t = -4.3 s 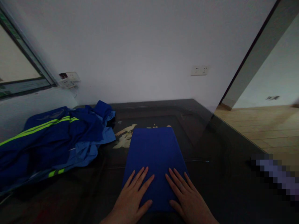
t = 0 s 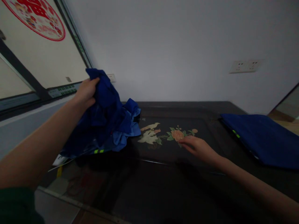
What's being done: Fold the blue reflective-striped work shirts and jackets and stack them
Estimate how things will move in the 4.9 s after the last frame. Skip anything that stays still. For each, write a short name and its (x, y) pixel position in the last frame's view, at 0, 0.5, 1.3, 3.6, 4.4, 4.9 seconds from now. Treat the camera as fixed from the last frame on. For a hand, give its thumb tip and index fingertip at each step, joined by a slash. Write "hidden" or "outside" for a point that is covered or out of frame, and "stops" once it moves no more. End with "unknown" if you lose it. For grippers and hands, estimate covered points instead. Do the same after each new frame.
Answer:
dark blue short-sleeved shirt with reflective stripes: hidden (164, 117) (170, 152) (179, 151) (169, 155) (166, 159)
right hand: (183, 145)/(177, 143) (193, 106)/(188, 97) (199, 134)/(192, 129) (231, 52)/(230, 56) (195, 135)/(194, 127) unknown

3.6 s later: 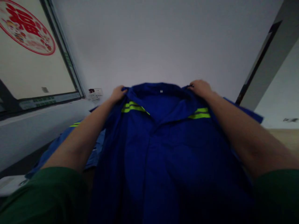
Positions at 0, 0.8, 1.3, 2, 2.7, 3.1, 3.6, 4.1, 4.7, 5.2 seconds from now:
dark blue short-sleeved shirt with reflective stripes: (161, 156) (154, 165) (152, 171) (152, 165) (152, 159) (152, 160) (153, 154) (153, 160) stops
left hand: (130, 95)/(129, 95) (110, 145)/(113, 142) (105, 138)/(106, 136) (132, 130)/(134, 124) (143, 129)/(149, 129) (144, 127)/(145, 128) (141, 114)/(144, 115) (140, 131)/(140, 130) (145, 120)/(143, 119) (147, 121)/(147, 116)
right hand: (188, 85)/(189, 87) (174, 143)/(173, 136) unknown

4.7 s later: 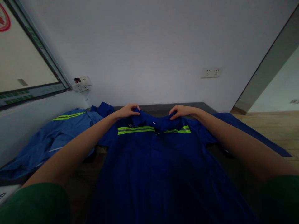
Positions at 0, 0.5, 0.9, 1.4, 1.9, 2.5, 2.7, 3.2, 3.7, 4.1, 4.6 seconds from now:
dark blue short-sleeved shirt with reflective stripes: (153, 162) (153, 155) (153, 156) (152, 156) (153, 157) (149, 158) (148, 160) (148, 159) (148, 155) stops
left hand: (141, 114)/(139, 112) (145, 113)/(144, 107) (147, 122)/(151, 116) (148, 122)/(150, 121) (117, 127)/(118, 124) (95, 123)/(94, 124) (95, 129)/(95, 126) (134, 126)/(133, 121) (133, 118)/(135, 117) (135, 118)/(137, 118) (132, 118)/(133, 119)
right hand: (171, 119)/(169, 119) (160, 112)/(158, 111) (158, 116)/(156, 118) (160, 121)/(156, 119) (194, 123)/(190, 122) (195, 115)/(197, 111) (201, 118)/(205, 115) (171, 127)/(172, 122) (167, 114)/(166, 115) (139, 115)/(138, 113) (141, 117)/(139, 111)

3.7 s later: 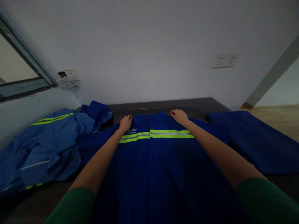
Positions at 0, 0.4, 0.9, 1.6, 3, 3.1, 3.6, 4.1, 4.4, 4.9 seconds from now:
left hand: (131, 119)/(133, 118) (133, 119)/(135, 118) (129, 119)/(131, 120) (123, 128)/(125, 124) (162, 114)/(161, 115) (160, 115)/(160, 114) (162, 113)/(158, 109) (153, 119)/(153, 116) (152, 116)/(154, 115) (153, 122)/(152, 117)
right hand: (172, 114)/(170, 115) (137, 115)/(137, 113) (140, 118)/(137, 110) (136, 124)/(132, 122) (199, 124)/(200, 123) (201, 122)/(202, 122) (209, 124)/(208, 122) (182, 135)/(181, 128) (183, 134)/(181, 127) (150, 160)/(144, 160)

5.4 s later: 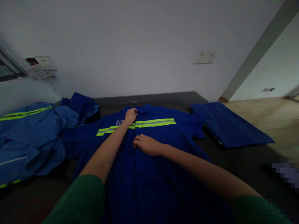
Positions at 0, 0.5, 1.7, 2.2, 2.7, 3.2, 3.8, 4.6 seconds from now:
dark blue short-sleeved shirt with reflective stripes: (136, 157) (136, 157) (136, 160) (136, 174) (139, 197) (139, 212) outside (140, 198)
left hand: (137, 114)/(138, 111) (131, 113)/(136, 112) (135, 129)/(137, 122) (117, 136)/(123, 127) outside outside outside (79, 182)/(77, 177)
right hand: (137, 146)/(135, 148) (135, 160)/(131, 151) (134, 167)/(130, 154) (137, 165)/(130, 154) outside outside outside outside

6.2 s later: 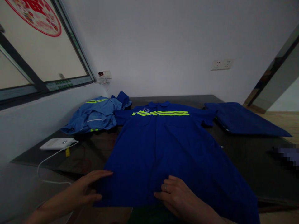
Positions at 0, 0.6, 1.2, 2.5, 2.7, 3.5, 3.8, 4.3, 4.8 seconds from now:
dark blue short-sleeved shirt with reflective stripes: (158, 146) (156, 145) (154, 140) (154, 140) (156, 139) (161, 144) stops
right hand: (162, 200)/(154, 198) (160, 150)/(158, 146) (141, 118)/(144, 114) (151, 117)/(151, 113) (159, 113)/(159, 110) (208, 132)/(209, 135) (209, 132)/(212, 134) (211, 133)/(213, 137) (212, 137)/(211, 133)

